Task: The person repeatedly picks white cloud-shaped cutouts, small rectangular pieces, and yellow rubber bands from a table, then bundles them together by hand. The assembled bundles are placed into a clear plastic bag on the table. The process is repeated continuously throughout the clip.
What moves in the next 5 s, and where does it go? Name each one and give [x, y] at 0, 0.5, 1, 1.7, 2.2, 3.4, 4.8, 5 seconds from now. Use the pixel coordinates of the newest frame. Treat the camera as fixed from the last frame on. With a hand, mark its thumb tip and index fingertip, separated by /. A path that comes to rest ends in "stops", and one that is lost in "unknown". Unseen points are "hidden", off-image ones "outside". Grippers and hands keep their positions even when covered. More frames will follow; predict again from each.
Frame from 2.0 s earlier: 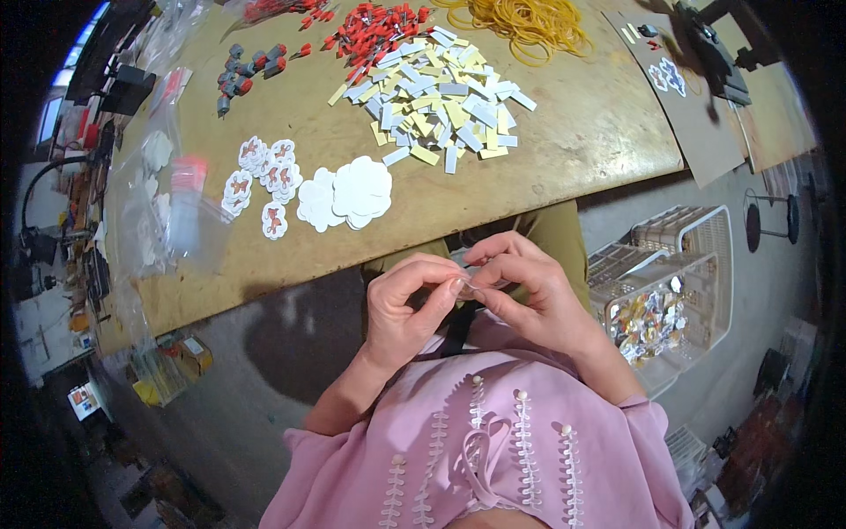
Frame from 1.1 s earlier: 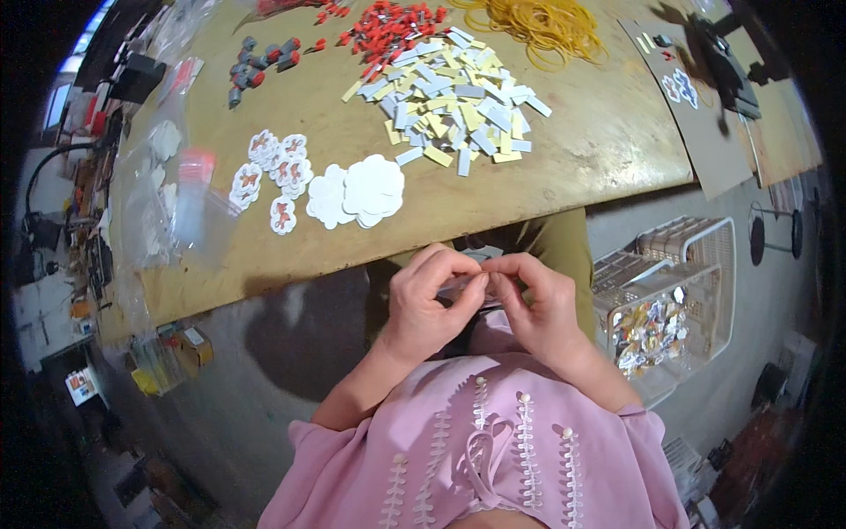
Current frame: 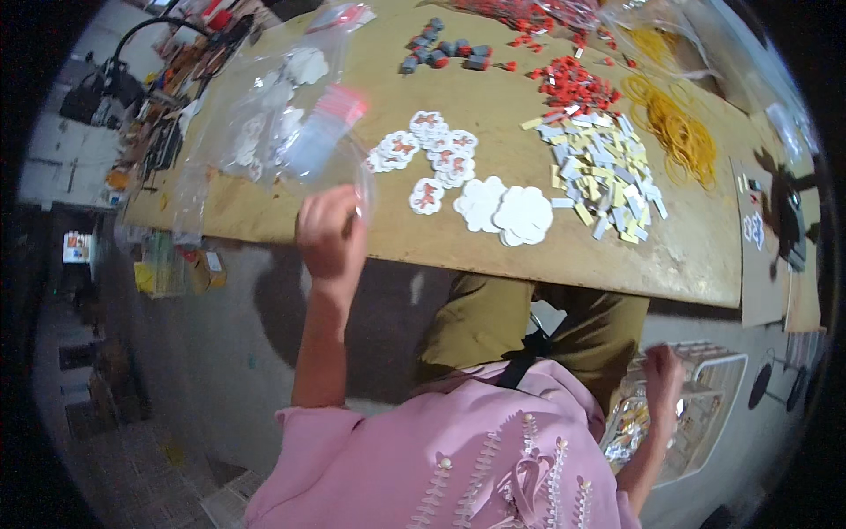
small clear zip bag: [360, 183] [532, 345] [552, 333] [553, 319] [529, 341] [516, 339] [520, 326] [524, 321]
left hand: [354, 209]/[355, 197] [515, 340]/[524, 336] [547, 340]/[545, 326] [535, 328]/[540, 325] [503, 344]/[510, 333] [413, 207]/[418, 189] [393, 202]/[398, 191] [382, 206]/[384, 194]
right hand: [649, 355]/[650, 352] [538, 335]/[541, 346] [559, 325]/[557, 340] [555, 317]/[546, 337] [549, 359]/[540, 343] [536, 356]/[529, 344] [536, 351]/[533, 334] [539, 348]/[538, 327]

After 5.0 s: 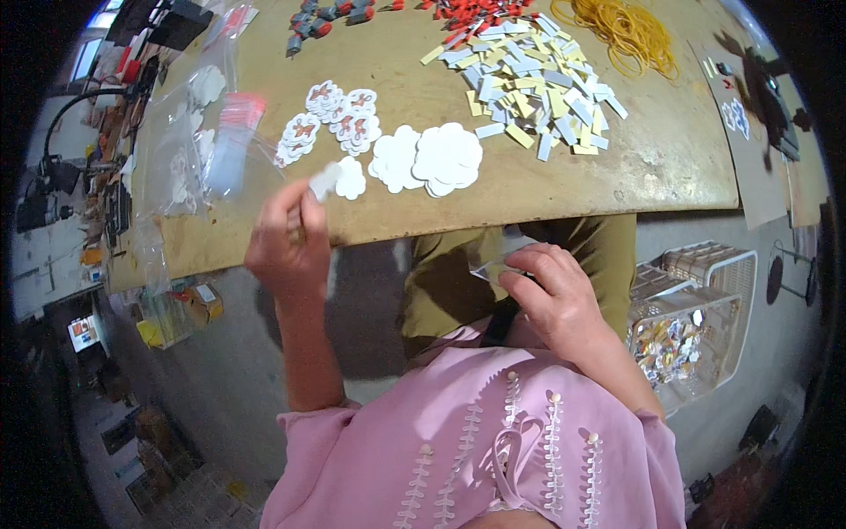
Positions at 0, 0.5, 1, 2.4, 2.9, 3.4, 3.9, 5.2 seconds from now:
small clear zip bag: [492, 274] [497, 282] [489, 286] [512, 269] [498, 291] [521, 274] [519, 280] [527, 269]
large white cloud-shaped cutout: [395, 157] [395, 157] [421, 170] [510, 267] hidden hidden hidden hidden
small rectangular adhesive strips: hidden hidden hidden [489, 129] [489, 129] [489, 129] [517, 137] [528, 270]
left hand: [303, 195]/[300, 182] [464, 279]/[476, 271] [443, 194]/[440, 159] [487, 265]/[492, 254] [483, 295]/[497, 284] [489, 291]/[502, 278] [505, 147]/[511, 133] [510, 271]/[528, 252]
right hand: [516, 300]/[509, 277] [509, 313]/[504, 292] [515, 313]/[508, 292] [528, 298]/[520, 279] [509, 315]/[498, 295] [524, 303]/[514, 281] [542, 304]/[539, 287] [538, 293]/[539, 272]

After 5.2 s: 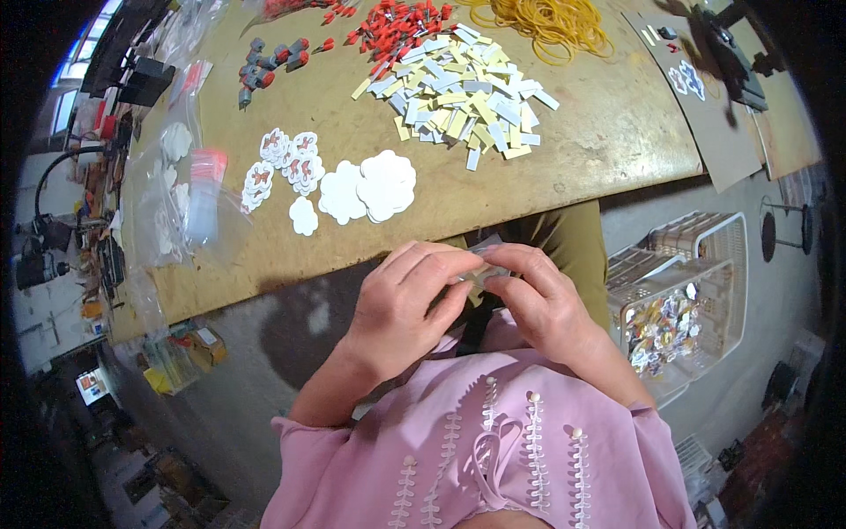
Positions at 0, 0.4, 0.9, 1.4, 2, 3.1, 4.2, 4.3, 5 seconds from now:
small clear zip bag: [481, 276] [472, 284] [487, 270] [501, 270] [500, 263] [517, 262] stops
small gray and red piece: hidden hidden [276, 108] [507, 271] hidden hidden hidden hidden hidden
left hand: [462, 282]/[472, 261] [353, 193]/[353, 183] [281, 117]/[274, 104] [463, 281]/[490, 264] [377, 52]/[362, 49] [520, 39]/[530, 32] [528, 54]/[528, 44] [529, 52]/[528, 43] [544, 124]/[541, 116]
right hand: [496, 298]/[492, 279] [507, 306]/[494, 289] [517, 290]/[502, 275] [499, 302]/[487, 278] [525, 297]/[514, 280] [538, 292]/[535, 274] stops

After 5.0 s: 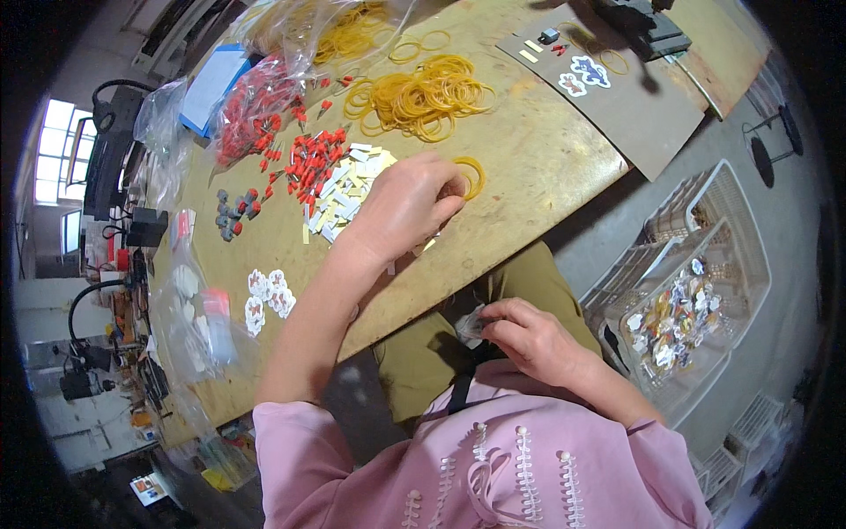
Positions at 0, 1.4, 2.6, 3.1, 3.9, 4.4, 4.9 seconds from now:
small clear zip bag: [472, 327] hidden [447, 364] [442, 341] [457, 345] [451, 349] [461, 356]
small bunch of yellow rubber bands: [464, 179] [499, 302] [460, 346] [456, 341] [461, 344] [464, 347] [474, 358]
left hand: [454, 201]/[450, 194] [471, 328]/[476, 308] [439, 382]/[438, 356] [440, 357]/[432, 327] [448, 345]/[445, 343] [440, 345]/[437, 340] [447, 352]/[438, 352]
right hand: [499, 347]/[488, 333] [486, 342]/[475, 330] [463, 372]/[453, 363] [472, 346]/[460, 343] [465, 345]/[462, 334] [470, 327]/[467, 326] [472, 334]/[469, 331]

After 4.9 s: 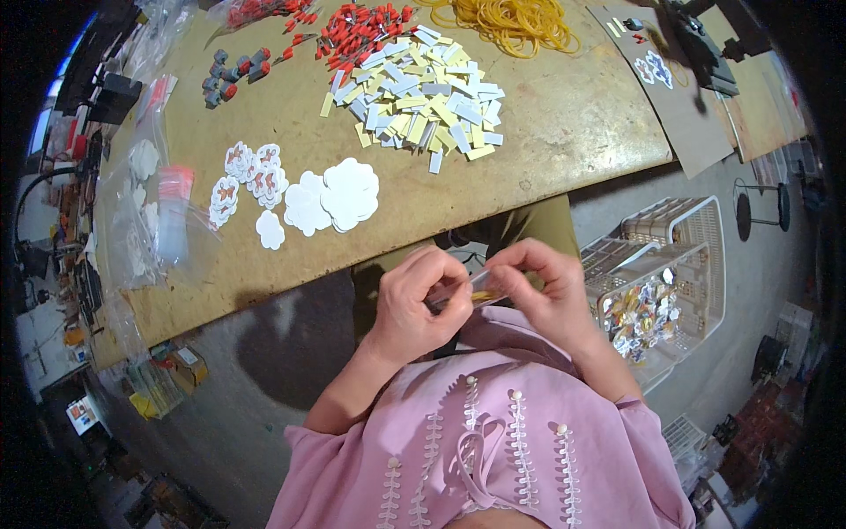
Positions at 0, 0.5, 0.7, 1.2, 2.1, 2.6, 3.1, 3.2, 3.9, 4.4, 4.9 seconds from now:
small clear zip bag: [478, 290] [481, 264] [476, 277] [479, 288] hidden hidden hidden hidden hidden hidden hidden
small clear zip bag: hidden hidden hidden hidden hidden [208, 246] [443, 308] [447, 305] [460, 259] [459, 257] [459, 287]
small bunch of yellow rubber bands: [481, 296] [473, 270] [466, 281] [477, 300] hidden hidden hidden hidden hidden hidden hidden
left hand: [462, 282]/[454, 281] [484, 296]/[487, 262] [461, 281]/[481, 256] [458, 272]/[461, 248] [278, 268]/[268, 262] [224, 256]/[215, 254] [427, 311]/[423, 306] [429, 305]/[422, 304] [464, 292]/[455, 282] [456, 290]/[451, 279] [456, 292]/[451, 280]
right hand: [495, 268]/[490, 264] [509, 233]/[501, 236] [518, 225]/[496, 229] [487, 286]/[469, 261] [650, 264]/[653, 265] [640, 262]/[640, 260] [451, 294]/[455, 304] [459, 292]/[460, 309] [458, 270]/[464, 293] [458, 272]/[457, 291] [459, 274]/[464, 285]

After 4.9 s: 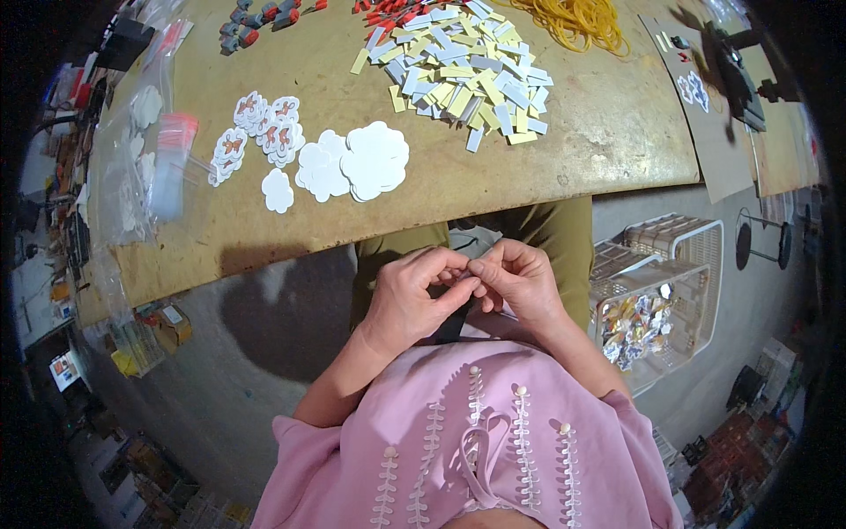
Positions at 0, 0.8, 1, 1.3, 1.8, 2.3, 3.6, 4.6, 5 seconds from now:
small clear zip bag: [472, 274] [469, 256] [457, 288] [451, 294] [457, 285] [455, 285] [461, 268] [447, 287] [444, 286]
large white cloud-shaped cutout: [321, 165] [321, 165] [321, 165] [321, 165] [337, 183] [332, 181] [451, 271] hidden hidden
left hand: [469, 279]/[466, 265] [451, 290]/[445, 284] [442, 310]/[441, 301] [377, 207]/[374, 166] [368, 198]/[358, 167] [363, 194]/[358, 167] [429, 277]/[432, 268] [291, 211]/[277, 191] [272, 197]/[270, 190]
right hand: [474, 260]/[477, 272] [486, 263]/[488, 253] [487, 305]/[473, 288] [484, 310]/[469, 295] [487, 302]/[475, 291] [483, 303]/[472, 292] [474, 294]/[458, 278] [477, 298]/[464, 288] [475, 298]/[463, 287]

